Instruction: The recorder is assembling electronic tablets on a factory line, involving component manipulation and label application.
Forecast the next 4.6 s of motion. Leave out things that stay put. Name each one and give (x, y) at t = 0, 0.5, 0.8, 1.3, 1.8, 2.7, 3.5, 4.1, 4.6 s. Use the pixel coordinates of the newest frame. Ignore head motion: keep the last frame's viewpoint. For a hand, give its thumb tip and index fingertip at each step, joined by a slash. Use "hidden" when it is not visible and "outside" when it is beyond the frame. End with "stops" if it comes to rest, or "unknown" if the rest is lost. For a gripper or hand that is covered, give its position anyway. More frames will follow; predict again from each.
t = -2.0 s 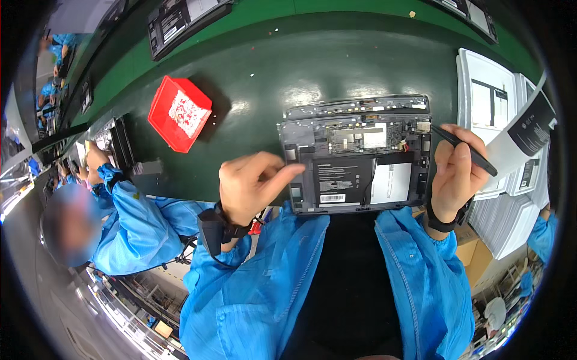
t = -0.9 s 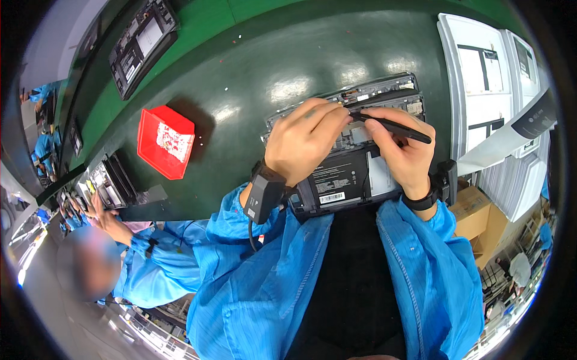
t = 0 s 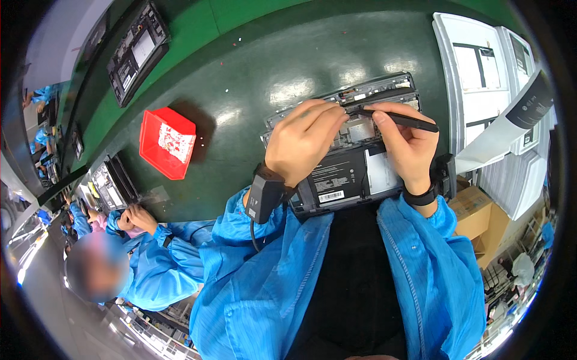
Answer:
black tweezers: (397, 118) (385, 121) (384, 120) (390, 122) (404, 125) (401, 118) (397, 115) stops
left hand: (338, 122)/(340, 112) (339, 122)/(340, 110) (337, 120)/(339, 109) (338, 124)/(342, 112) (179, 142)/(172, 146) (342, 118)/(341, 107) (344, 119)/(340, 110) (343, 116)/(337, 108) (340, 127)/(344, 110)
right hand: (374, 115)/(372, 105) (363, 118)/(363, 108) (362, 119)/(360, 109) (366, 123)/(363, 112) (384, 124)/(383, 110) (378, 117)/(376, 104) (376, 114)/(374, 105) stops

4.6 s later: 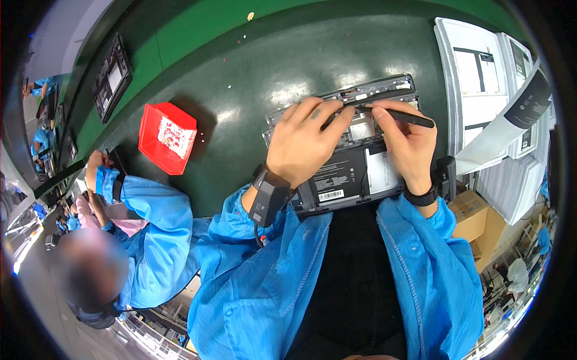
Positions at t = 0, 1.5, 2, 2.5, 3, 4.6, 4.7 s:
black tweezers: (397, 115) (394, 125) (406, 110) (446, 154) (405, 158) (450, 164) (445, 168)
open tablet chassis with battery: (344, 152) (344, 152) (341, 153) (342, 33) outside hidden hidden
open tablet chassis with battery: (368, 89) (368, 89) (368, 89) (368, 89) (368, 89) (368, 89) (367, 149)
left hand: (340, 126)/(346, 110) (300, 131)/(297, 113) (280, 174)/(277, 153) (254, 51)/(240, 18) outside (328, 127)/(301, 111) (368, 104)/(354, 76)
right hand: (375, 112)/(374, 103) (374, 121)/(373, 113) (385, 107)/(384, 93) (432, 145)/(434, 136) (393, 156)/(394, 149) (437, 159)/(439, 149) (431, 163)/(435, 151)

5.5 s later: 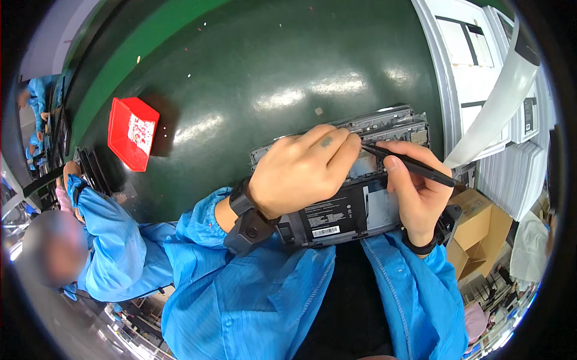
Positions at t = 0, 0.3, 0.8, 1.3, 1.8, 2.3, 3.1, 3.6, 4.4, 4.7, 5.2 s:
black tweezers: (410, 164) (396, 166) (393, 166) (396, 172) (414, 169) (403, 164) (404, 162) (405, 163) (403, 157) (400, 162) (390, 166)
left hand: (342, 155)/(351, 141) (334, 156)/(341, 144) (331, 155)/(337, 143) (332, 156)/(339, 143) (234, 129)/(234, 122) (324, 158)/(326, 139) (339, 156)/(342, 143) (339, 154)/(341, 143) (336, 165)/(348, 146) (332, 169)/(343, 147) (330, 166)/(339, 148)
right hand: (386, 162)/(389, 145) (372, 165)/(377, 148) (367, 165)/(371, 149) (370, 167)/(372, 155) (391, 168)/(394, 152) (382, 160)/(385, 145) (382, 158)/(382, 143) (380, 158)/(382, 144) (381, 152)/(383, 140) (374, 160)/(379, 145) (364, 163)/(367, 148)

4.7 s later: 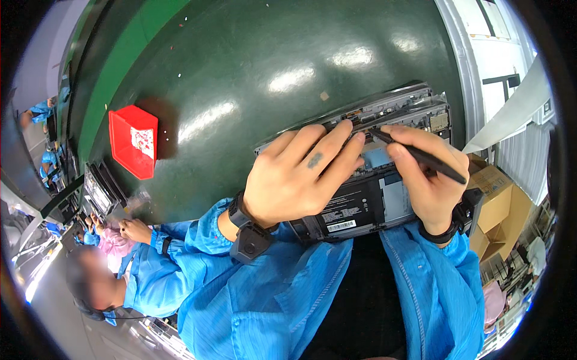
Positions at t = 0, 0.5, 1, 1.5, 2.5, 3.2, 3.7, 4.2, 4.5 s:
black tweezers: (418, 155) (407, 160) (419, 154) (444, 145) (442, 120) (468, 152) (465, 160) (426, 139) (402, 138)
open tablet chassis with battery: (359, 174) (359, 174) (359, 174) (354, 176) (93, 198) outside outside stops
left hand: (343, 161)/(353, 139) (341, 158)/(349, 140) (289, 161)/(284, 141) (295, 213)/(272, 181) (129, 234)/(96, 235) outside outside (350, 124)/(349, 110) (339, 129)/(339, 118)
right hand: (389, 152)/(394, 135) (378, 156)/(380, 140) (391, 149)/(393, 133) (425, 142)/(427, 121) (430, 120)/(424, 102) (455, 151)/(456, 134) (448, 154)/(449, 140) (401, 140)/(401, 118) (373, 135)/(376, 119)

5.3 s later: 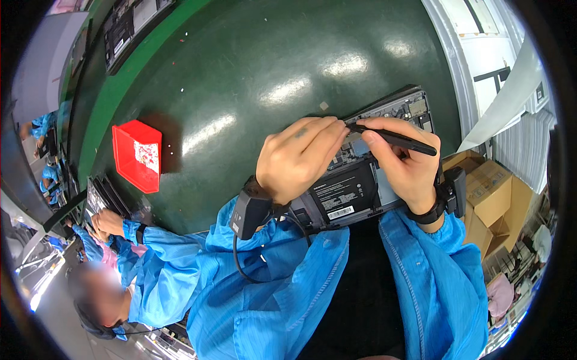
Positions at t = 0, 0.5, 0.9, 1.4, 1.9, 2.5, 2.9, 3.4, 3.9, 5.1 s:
black tweezers: (393, 139) (388, 144) (400, 139) (392, 140) (399, 144) (405, 136) (404, 135) (408, 130) stops
left hand: (339, 138)/(338, 125) (338, 138)/(340, 124) (336, 139)/(337, 125) (337, 137)/(336, 125) (338, 138)/(342, 130) (141, 171)/(136, 170) (331, 137)/(333, 123) (340, 135)/(339, 124) (339, 133)/(337, 124) (337, 140)/(349, 124)
right hand: (366, 138)/(368, 122) (363, 140)/(363, 127) (372, 139)/(374, 123) (365, 138)/(366, 124) (372, 142)/(369, 128) (380, 133)/(382, 120) (378, 132)/(379, 120) (384, 129)/(380, 117) (379, 126)/(377, 114) (381, 124)/(380, 113)

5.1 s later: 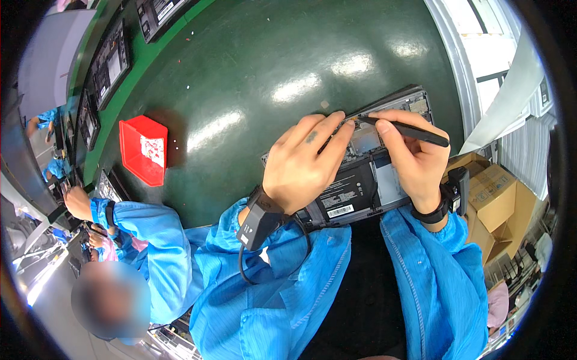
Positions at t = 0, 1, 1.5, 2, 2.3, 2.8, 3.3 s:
black tweezers: (406, 130) (399, 138) (400, 143) (463, 132) (444, 122) (438, 124) (536, 135)
open tablet chassis with battery: (354, 162) (354, 162) (355, 164) (330, 87) outside (143, 8) (128, 10)
left hand: (338, 140)/(349, 123) (327, 149)/(332, 134) (290, 182)/(283, 167) (261, 111)/(255, 77) (146, 52)/(157, 33) (130, 55)/(109, 75) (195, 8)/(166, 3)
right hand: (381, 124)/(379, 113) (370, 138)/(371, 125) (378, 137)/(378, 124) (452, 125)/(452, 113) (424, 113)/(423, 104) (421, 116)/(431, 86) (537, 126)/(536, 112)

